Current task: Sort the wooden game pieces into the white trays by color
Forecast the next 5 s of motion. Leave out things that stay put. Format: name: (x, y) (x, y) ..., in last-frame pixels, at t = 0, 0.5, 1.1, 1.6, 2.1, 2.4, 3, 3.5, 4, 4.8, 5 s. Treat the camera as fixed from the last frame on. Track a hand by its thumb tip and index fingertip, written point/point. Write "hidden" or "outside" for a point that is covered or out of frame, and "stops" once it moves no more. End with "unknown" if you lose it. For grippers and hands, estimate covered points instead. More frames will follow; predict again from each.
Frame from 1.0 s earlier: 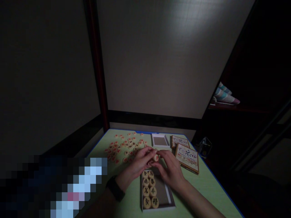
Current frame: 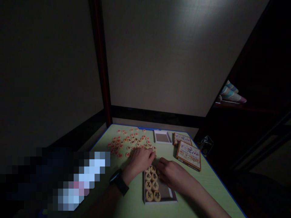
left hand: (153, 152)/(151, 157) (153, 153)/(151, 157) (154, 154)/(152, 158) (154, 153)/(152, 158) (154, 153)/(151, 158) (153, 153)/(151, 158) (153, 153)/(151, 158) (152, 151)/(151, 156) (151, 151)/(150, 153) (140, 139)/(140, 141) (123, 134)/(123, 133)
right hand: (161, 173)/(159, 174) (163, 173)/(159, 171) (163, 172)/(164, 175) (162, 175)/(163, 178) (164, 170)/(163, 169) (161, 173)/(159, 173) (163, 172)/(158, 170) (166, 174)/(159, 167) (162, 152)/(162, 156) (161, 153)/(163, 159) (162, 152)/(164, 159)

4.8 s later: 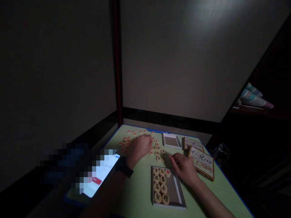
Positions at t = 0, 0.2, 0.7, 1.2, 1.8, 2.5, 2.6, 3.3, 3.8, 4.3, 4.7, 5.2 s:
wooden chess disc with red character: hidden hidden hidden hidden hidden (177, 149) (175, 150) (171, 154) (171, 153) (170, 152) (171, 152) (172, 152)
left hand: (150, 140)/(149, 142) (133, 134)/(133, 134) (134, 135)/(136, 134) unknown
right hand: (170, 156)/(172, 163) (171, 155)/(173, 162) (171, 154)/(173, 163) (172, 154)/(173, 162) (173, 153)/(174, 161) (179, 147)/(175, 147) (178, 149)/(175, 148) (173, 151)/(168, 153) (173, 152)/(167, 151) (170, 155)/(170, 150) stops

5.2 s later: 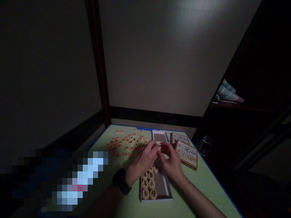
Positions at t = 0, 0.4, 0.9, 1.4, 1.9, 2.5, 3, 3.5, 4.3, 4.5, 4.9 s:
wooden chess disc with red character: (160, 148) (160, 149) (160, 149) (163, 148) hidden hidden hidden hidden (162, 168) stops
left hand: (154, 152)/(160, 150) (155, 151)/(161, 150) (155, 153)/(161, 151) (155, 154)/(159, 148) (151, 160)/(154, 164) (152, 162)/(155, 166) (153, 155)/(154, 157) (139, 128)/(142, 128) (139, 135)/(142, 136) (138, 138)/(142, 139) (142, 138)/(145, 137)
right hand: (158, 151)/(159, 145) (159, 150)/(160, 145) (159, 150)/(160, 146) (162, 151)/(165, 146) (164, 173)/(159, 173) (165, 169)/(159, 170) (163, 155)/(160, 156) (164, 154)/(161, 154) (165, 152)/(162, 151) (165, 152)/(161, 151) (165, 151)/(162, 149)

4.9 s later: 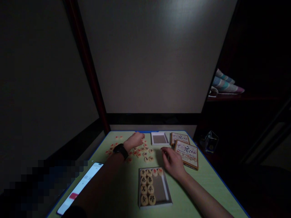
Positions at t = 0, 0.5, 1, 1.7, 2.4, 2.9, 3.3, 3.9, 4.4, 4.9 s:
wooden chess disc with red character: hidden (159, 150) (154, 153) (159, 157) (159, 156) (157, 154) (160, 156) hidden hidden hidden
left hand: (141, 142)/(144, 141) (159, 150)/(164, 148) (154, 156)/(158, 151) (158, 160)/(160, 155) (159, 158)/(161, 153) (157, 157)/(161, 152) (159, 162)/(164, 153) (150, 148)/(153, 148) (146, 143)/(152, 152) (147, 144)/(152, 153)
right hand: (164, 153)/(160, 151) (162, 149)/(159, 145) (162, 149)/(161, 146) (159, 156)/(161, 152) (160, 154)/(161, 153) (157, 157)/(160, 152) (159, 156)/(162, 152) (162, 179)/(162, 178) (162, 182)/(159, 175) (161, 182)/(156, 177)

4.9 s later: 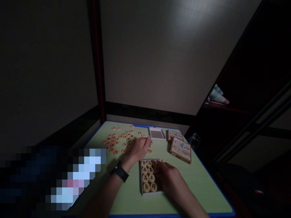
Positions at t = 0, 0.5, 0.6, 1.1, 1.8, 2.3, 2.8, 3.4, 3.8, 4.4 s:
left hand: (149, 137)/(152, 146) (150, 137)/(152, 146) (150, 137)/(152, 147) (150, 137)/(152, 147) (131, 138)/(133, 136) (132, 140)/(134, 139) (134, 140)/(136, 138) (140, 142)/(142, 142) (154, 149)/(154, 151) (155, 147)/(153, 151)
right hand: (160, 173)/(154, 168) (159, 173)/(151, 169) (159, 173)/(151, 169) (159, 174)/(150, 170) (159, 146)/(154, 148) (145, 139)/(141, 137) (141, 134)/(139, 135) (144, 134)/(140, 134) (140, 136)/(138, 137) (134, 127)/(130, 126)

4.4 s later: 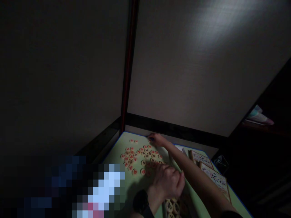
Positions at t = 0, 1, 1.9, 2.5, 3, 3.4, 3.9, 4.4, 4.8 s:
wooden chess disc with red character: (149, 139) (152, 140) (141, 149) (131, 157) hidden hidden hidden hidden (152, 143)
left hand: (182, 175)/(177, 180) (179, 180)/(177, 180) (179, 182)/(173, 184) (179, 182)/(177, 176) (175, 185)/(176, 185) (178, 181)/(173, 182) (178, 181)/(172, 184) (177, 180)/(177, 176) (188, 187)/(183, 187)
right hand: (152, 142)/(148, 140) (154, 141)/(149, 142) (141, 152)/(136, 152) (135, 160)/(128, 162) (127, 166)/(125, 167) (141, 148)/(137, 150) (142, 153)/(139, 156) (134, 148)/(131, 148) (153, 147)/(149, 147)

